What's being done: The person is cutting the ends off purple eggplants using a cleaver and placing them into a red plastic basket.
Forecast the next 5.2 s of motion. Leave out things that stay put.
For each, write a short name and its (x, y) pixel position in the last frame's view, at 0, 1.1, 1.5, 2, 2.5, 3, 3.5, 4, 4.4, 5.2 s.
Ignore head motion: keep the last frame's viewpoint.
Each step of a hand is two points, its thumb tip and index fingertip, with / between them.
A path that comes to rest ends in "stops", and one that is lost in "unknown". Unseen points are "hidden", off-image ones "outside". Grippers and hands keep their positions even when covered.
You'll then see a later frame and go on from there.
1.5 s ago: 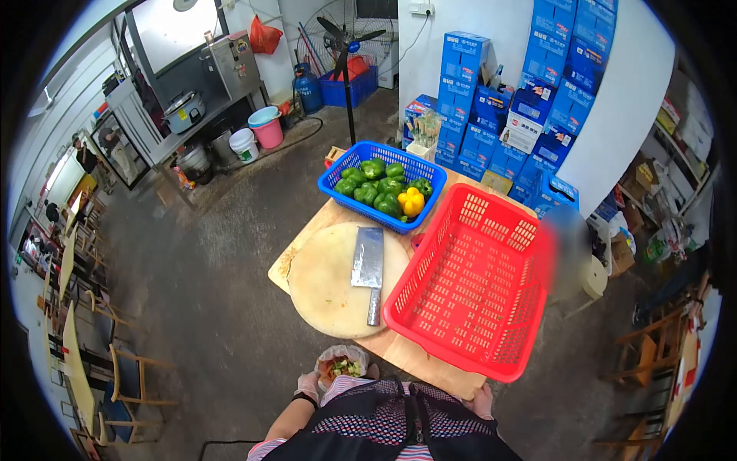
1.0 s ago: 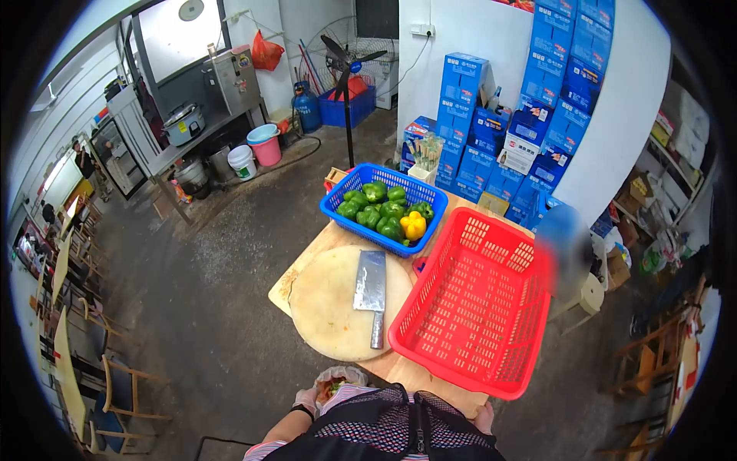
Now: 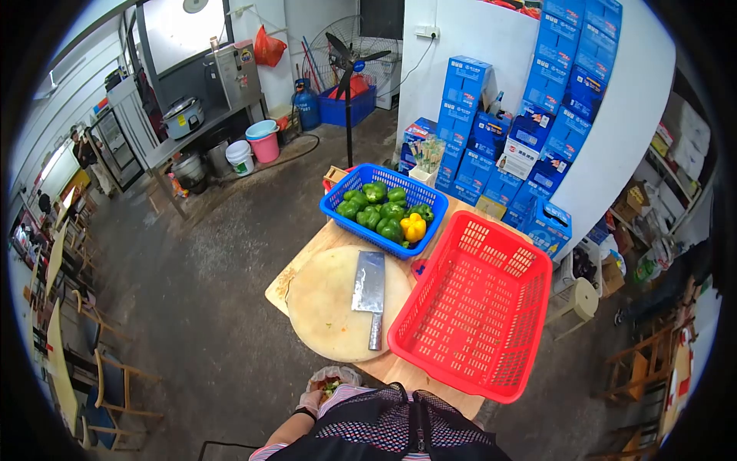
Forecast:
left hand: (324, 393)/(318, 393) (321, 391)/(315, 394) (322, 396)/(317, 393) (313, 388)/(309, 386) (317, 379)/(312, 377) (327, 375)/(326, 372) (340, 374)/(337, 370) (336, 377)/(333, 371) (331, 376)/(329, 370) (328, 377)/(324, 373)
right hand: (455, 427)/(459, 430) (460, 423)/(465, 418) (459, 422)/(461, 420) (459, 422)/(460, 418) (456, 431)/(458, 432) (452, 445)/(448, 445) (455, 451)/(455, 449) (454, 446)/(451, 445) (453, 440)/(450, 441) (445, 441)/(445, 438)

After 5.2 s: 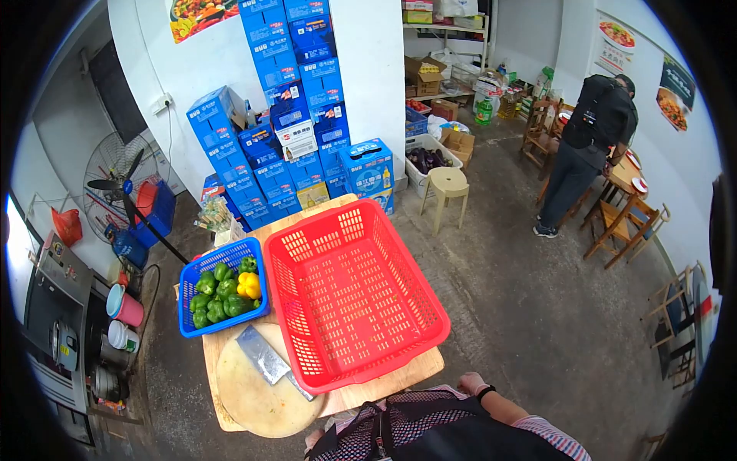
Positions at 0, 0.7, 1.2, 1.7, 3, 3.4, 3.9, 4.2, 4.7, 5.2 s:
red plastic basket: (354, 297) (354, 297) (354, 297) (354, 297) (356, 296) (356, 296) (357, 298) (360, 296) (350, 296) (336, 289)
left hand: (329, 432)/(325, 433) (333, 434)/(330, 434) (334, 434)/(331, 433) (333, 436)/(332, 435) (331, 435)/(331, 436) (331, 436)/(332, 438) (330, 428)/(334, 432) (334, 438)/(337, 440) (346, 440)/(340, 440) (389, 438)/(381, 435)
right hand: (454, 385)/(453, 384) (459, 380)/(456, 380) (452, 379)/(451, 378) (454, 373)/(452, 375) (431, 313)/(429, 307) (434, 321)/(430, 314) (434, 324)/(436, 314) (439, 321)/(437, 313) (428, 312)/(426, 306) (531, 350)/(532, 350)

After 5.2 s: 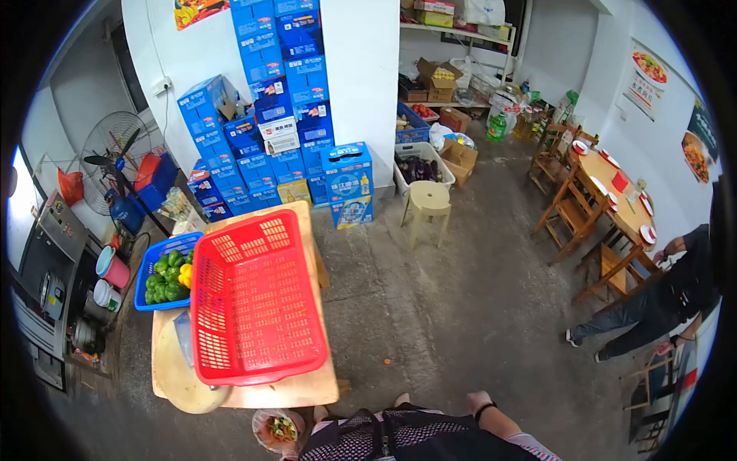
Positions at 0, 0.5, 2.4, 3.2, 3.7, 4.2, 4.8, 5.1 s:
beige plastic stool: (428, 204) (428, 204) (428, 204) (428, 202) (481, 198) (496, 212) (485, 183) (485, 183)
left hand: (301, 445)/(296, 440) (333, 436)/(329, 435) (407, 308)/(400, 308) (449, 324)/(444, 329) (451, 317)/(446, 324) (449, 305)/(445, 313) (448, 309)/(448, 319) (485, 307)/(484, 314)
right hand: (468, 402)/(469, 402) (480, 396)/(481, 397) (446, 204)/(448, 207) (439, 200)/(439, 205) (491, 197)/(490, 200) (508, 221)/(505, 220) (436, 202)/(435, 201) (429, 208)/(423, 200)

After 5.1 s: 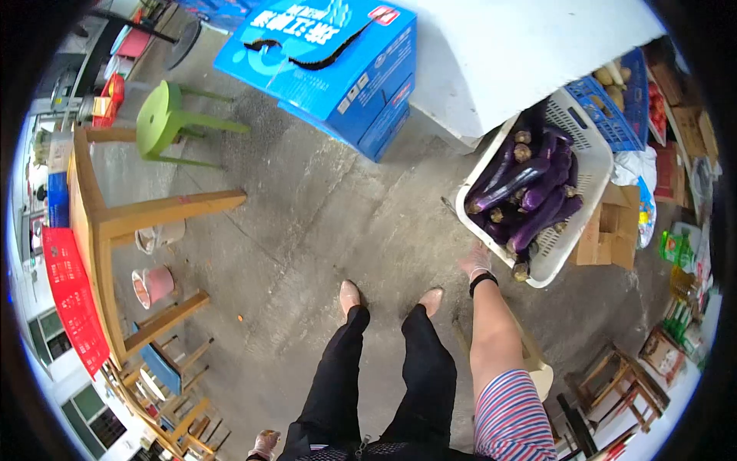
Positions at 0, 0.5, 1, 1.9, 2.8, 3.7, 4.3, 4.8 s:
white plastic crate of eggplants: (534, 188) (534, 188) (534, 188) (456, 277) (328, 370) (251, 369) (220, 365) (217, 370)
metal S-shaped hook: (476, 244) (473, 267) (482, 257) (405, 315) (296, 387) (237, 367) (208, 349) (207, 344)
left hand: (278, 432)/(275, 430) (284, 432)/(282, 428) (270, 449)/(268, 444) (278, 449)/(278, 448) (240, 460)/(243, 460) (151, 372)/(153, 371) (146, 367)/(147, 366) (150, 374)/(151, 371)
right hand: (461, 260)/(478, 231) (458, 270)/(469, 256) (482, 267)/(487, 262) (403, 321)/(407, 318) (302, 390)/(302, 394) (235, 372)/(241, 372) (201, 353)/(209, 350) (199, 353)/(209, 345)

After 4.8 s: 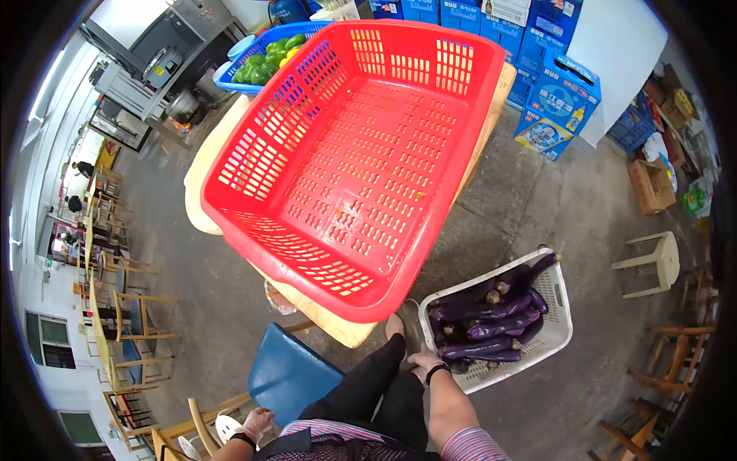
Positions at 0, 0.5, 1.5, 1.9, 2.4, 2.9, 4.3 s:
steel cleaver: hidden hidden (235, 145) (217, 145) (237, 109) outside (463, 362)
left hand: (276, 415)/(276, 411) (277, 383)/(278, 380) (248, 200)/(235, 196) (221, 184)/(222, 190) (169, 293)/(161, 259) (377, 455)/(410, 426) (317, 366)/(323, 356)
right hand: (408, 357)/(418, 346) (467, 391)/(471, 389) (408, 416)/(412, 412) (428, 420)/(427, 419) (159, 356)/(196, 278) (477, 447)/(478, 428) (444, 357)/(445, 371)

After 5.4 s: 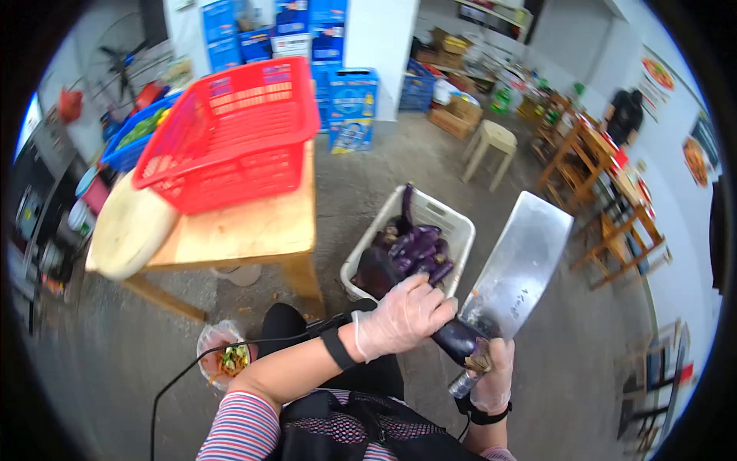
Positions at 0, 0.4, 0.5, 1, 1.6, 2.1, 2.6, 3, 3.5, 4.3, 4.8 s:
steel cleaver: (515, 274) (350, 209) (251, 243) (175, 399) (182, 390) (182, 378) (172, 379) (174, 382) (169, 375) (175, 382) (165, 360)
purple eggplant: (432, 317) (240, 353) (225, 362) (223, 415) (235, 424) (235, 428) (231, 423) (231, 426) (227, 425) (232, 421) (220, 412)
left hand: (427, 319)/(450, 294) (245, 368)/(216, 332) (217, 380)/(190, 349) (159, 405)/(148, 385) (176, 399)/(179, 393) (182, 400)/(180, 391) (178, 391)/(174, 384) (178, 390)/(170, 380) (176, 393)/(167, 387) (186, 397)/(168, 382) (179, 400)/(164, 390)
right hand: (485, 328)/(476, 314) (359, 313)/(354, 305) (304, 320)/(300, 312) (206, 362)/(192, 354) (209, 361)/(206, 358) (206, 363)/(211, 357) (203, 361)/(204, 357) (204, 358)/(203, 357) (199, 355)/(201, 353) (202, 357)/(203, 357) (197, 368)/(203, 365)

